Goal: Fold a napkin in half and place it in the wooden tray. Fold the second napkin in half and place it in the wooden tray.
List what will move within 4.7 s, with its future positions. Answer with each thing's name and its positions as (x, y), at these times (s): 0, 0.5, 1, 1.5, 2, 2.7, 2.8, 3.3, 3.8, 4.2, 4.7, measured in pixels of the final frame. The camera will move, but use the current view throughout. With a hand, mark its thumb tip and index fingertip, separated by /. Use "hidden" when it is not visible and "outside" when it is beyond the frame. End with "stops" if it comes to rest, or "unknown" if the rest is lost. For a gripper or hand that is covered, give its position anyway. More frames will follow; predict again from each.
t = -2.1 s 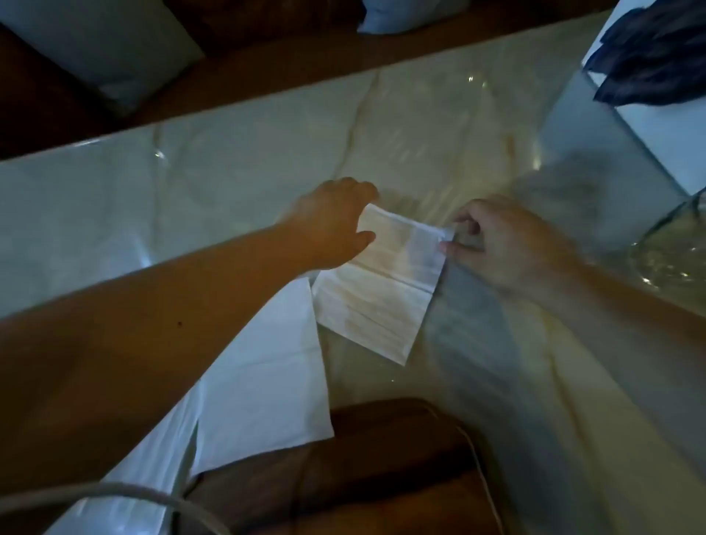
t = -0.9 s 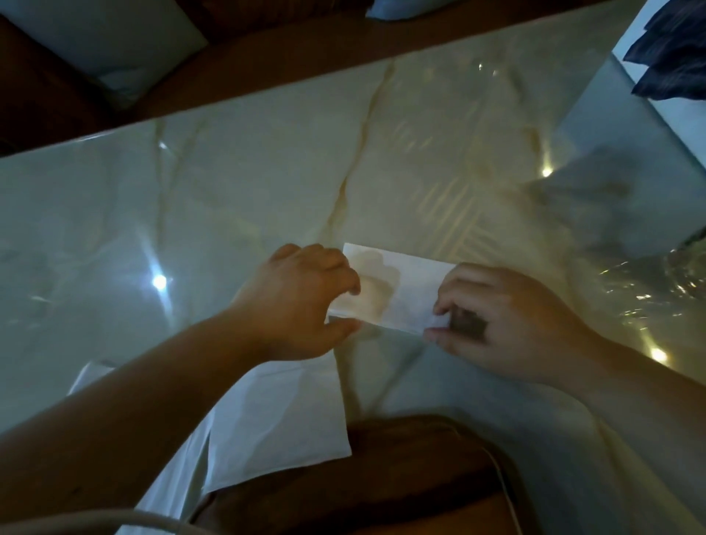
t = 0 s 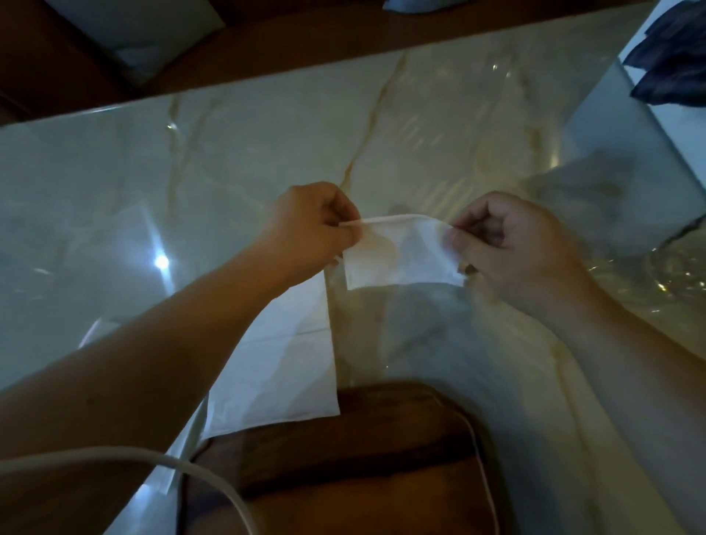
white paper napkin: (402, 252) (362, 396) (336, 508) stops
white paper napkin: (279, 355) (279, 355) (279, 355) (279, 355) (281, 340) (256, 271) (255, 286) (265, 301) (277, 298) (266, 290) (299, 449)
left hand: (357, 232)/(356, 225) (276, 377)/(270, 372) (246, 500)/(243, 498) (211, 420)/(210, 401) (229, 283)/(230, 253) (193, 236)/(203, 216) (193, 256)/(208, 246) (214, 307)/(219, 296) (221, 277)/(222, 270) (196, 276)/(192, 277) (215, 420)/(200, 425)
right hand: (445, 233)/(453, 232) (403, 346)/(407, 339) (356, 469)/(353, 470) (332, 405)/(343, 386) (302, 270)/(304, 249) (278, 212)/(268, 196) (287, 239)/(277, 230) (296, 285)/(302, 271) (291, 257)/(295, 254) (287, 250)/(291, 248) (320, 392)/(326, 387)

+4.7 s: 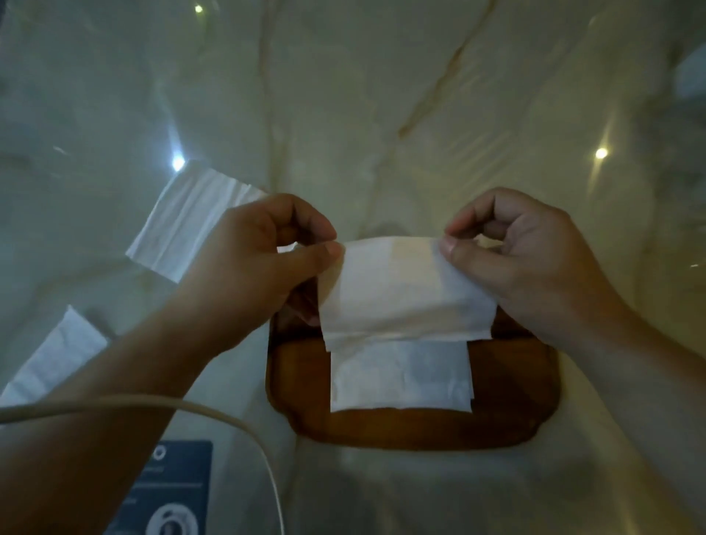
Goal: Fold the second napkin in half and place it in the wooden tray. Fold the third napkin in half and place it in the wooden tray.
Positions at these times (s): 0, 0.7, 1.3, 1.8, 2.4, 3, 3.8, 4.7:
white paper napkin: (404, 290) (399, 354) (402, 353) (402, 353) (402, 353) (402, 353) (402, 353) hidden
white paper napkin: (193, 221) (193, 221) (193, 221) (202, 228) (225, 201) (242, 221) (255, 199) (391, 360)
left hand: (335, 247)/(329, 242) (341, 321)/(345, 315) (144, 219)/(134, 209) (143, 218)/(143, 222) (185, 157)/(201, 140) (237, 268)/(241, 256) (213, 197)/(205, 189) (338, 329)/(340, 321)
right hand: (437, 240)/(449, 233) (436, 323)/(440, 312) (282, 210)/(293, 193) (281, 206)/(298, 206) (257, 146)/(249, 122) (295, 242)/(308, 230) (297, 159)/(303, 157) (433, 323)/(433, 318)

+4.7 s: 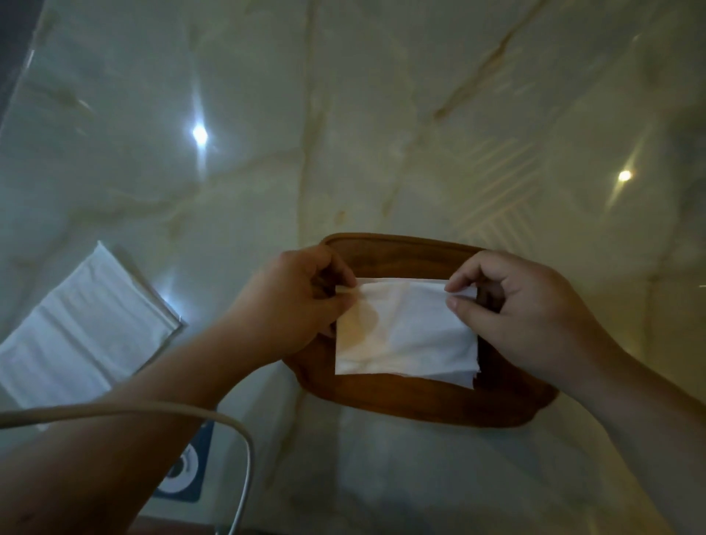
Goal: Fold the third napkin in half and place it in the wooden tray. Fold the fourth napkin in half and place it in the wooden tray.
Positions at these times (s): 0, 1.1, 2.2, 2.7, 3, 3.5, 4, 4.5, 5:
white paper napkin: (406, 327) (381, 334) (381, 334) (381, 334) (381, 334) (381, 334) (381, 334) (381, 334) hidden
white paper napkin: (83, 333) (83, 333) (160, 253) (169, 257) (186, 276) (178, 283) (189, 259) (344, 284) (414, 326)
left hand: (356, 295)/(360, 285) outside (122, 299)/(108, 311) (124, 215)/(131, 211) (134, 300)/(141, 293) (137, 273)/(145, 256) (138, 242)/(139, 241) (286, 253)/(280, 248) (362, 285)/(369, 279)
right hand: (448, 300)/(450, 294) (155, 318)/(172, 302) (175, 188)/(168, 177) (185, 198)/(175, 188) (218, 275)/(217, 274) (203, 247)/(221, 240) (218, 227)/(230, 224) (383, 242)/(391, 232) (458, 302)/(470, 299)

